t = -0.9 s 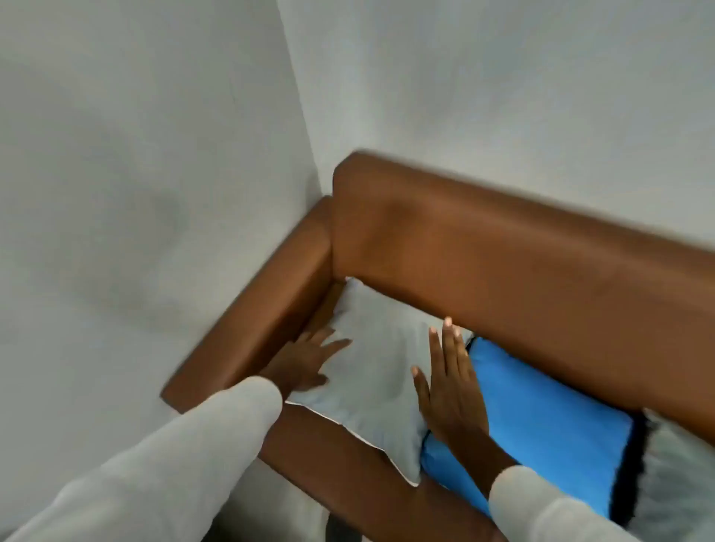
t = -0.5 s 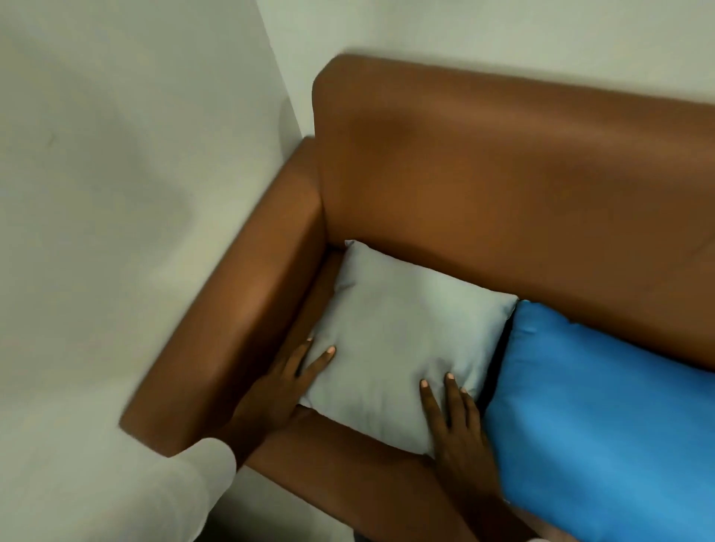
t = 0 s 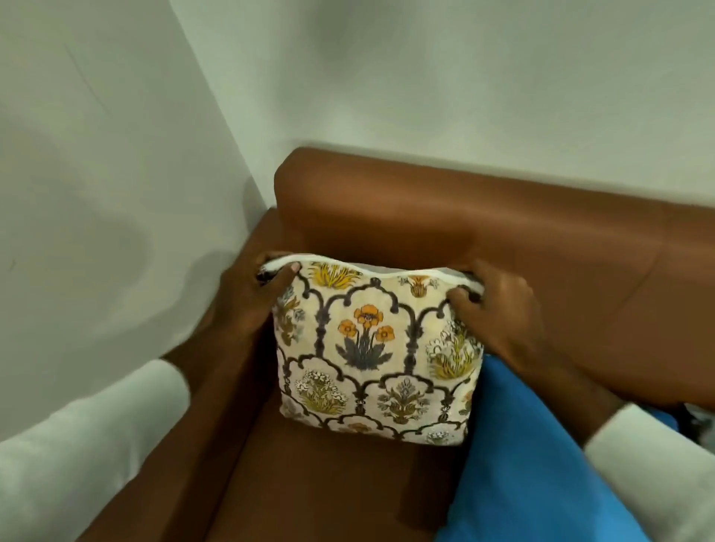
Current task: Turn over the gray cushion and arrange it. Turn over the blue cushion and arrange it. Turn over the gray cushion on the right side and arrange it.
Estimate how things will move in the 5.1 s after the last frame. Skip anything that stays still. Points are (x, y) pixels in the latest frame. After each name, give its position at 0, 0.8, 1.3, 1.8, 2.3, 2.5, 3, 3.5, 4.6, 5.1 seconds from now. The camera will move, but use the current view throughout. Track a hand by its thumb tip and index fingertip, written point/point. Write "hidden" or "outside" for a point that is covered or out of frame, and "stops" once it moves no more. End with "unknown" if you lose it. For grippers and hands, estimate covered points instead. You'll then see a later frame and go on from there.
cream floral cushion with gray back: (375, 352) (381, 345) (349, 336) stops
blue patterned cushion: (531, 469) (531, 469) (531, 469) (591, 507) (656, 428) (607, 414) (589, 403) (576, 403) (532, 374) (532, 374)
left hand: (294, 268)/(293, 258) (378, 347)/(382, 301) (424, 363)/(423, 325) (521, 484)/(481, 449) (562, 323)/(559, 364) (573, 351)/(535, 332) (610, 406)/(644, 370) (588, 348)/(551, 300) outside outside
right hand: (457, 285)/(456, 273) (382, 362)/(393, 318) (540, 423)/(560, 381) outside/(693, 528) outside outside (611, 412)/(624, 374) (662, 405)/(692, 365) outside outside

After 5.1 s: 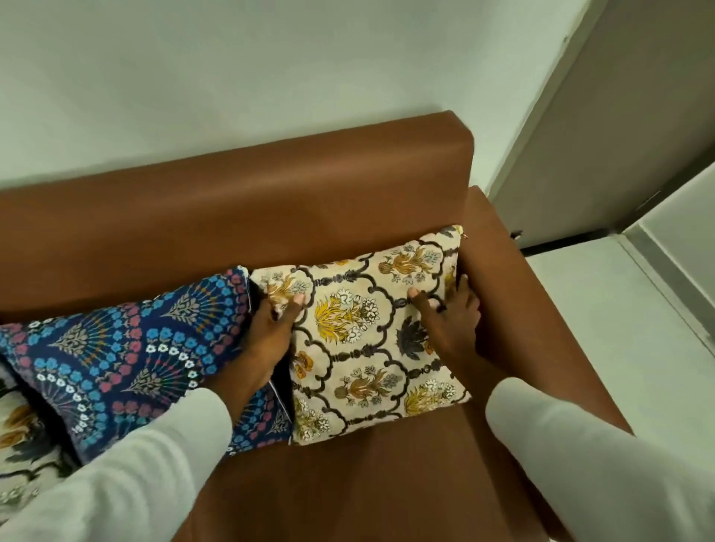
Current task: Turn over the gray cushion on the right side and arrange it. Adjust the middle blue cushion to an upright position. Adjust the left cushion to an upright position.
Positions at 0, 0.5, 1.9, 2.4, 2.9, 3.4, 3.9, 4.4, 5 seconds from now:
cream floral cushion with gray back: (22, 447) (22, 447) (22, 447) (22, 447) (22, 447) (22, 447) (31, 412) outside (5, 396)
blue patterned cushion: (145, 369) (145, 369) (171, 376) (179, 381) (173, 336) (164, 344) (180, 346) stops
cream floral cushion with gray back: (369, 335) (366, 333) (390, 294) (353, 306) stops
left hand: (301, 293)/(287, 298) (338, 322)/(332, 274) (176, 294)/(163, 283) (93, 344)/(82, 341) outside/(20, 356) outside outside outside outside
right hand: (412, 289)/(459, 276) (374, 328)/(393, 288) (289, 335)/(298, 317) (176, 399)/(232, 362) (115, 352)/(195, 320) (98, 358)/(154, 312) outside/(18, 402) outside outside

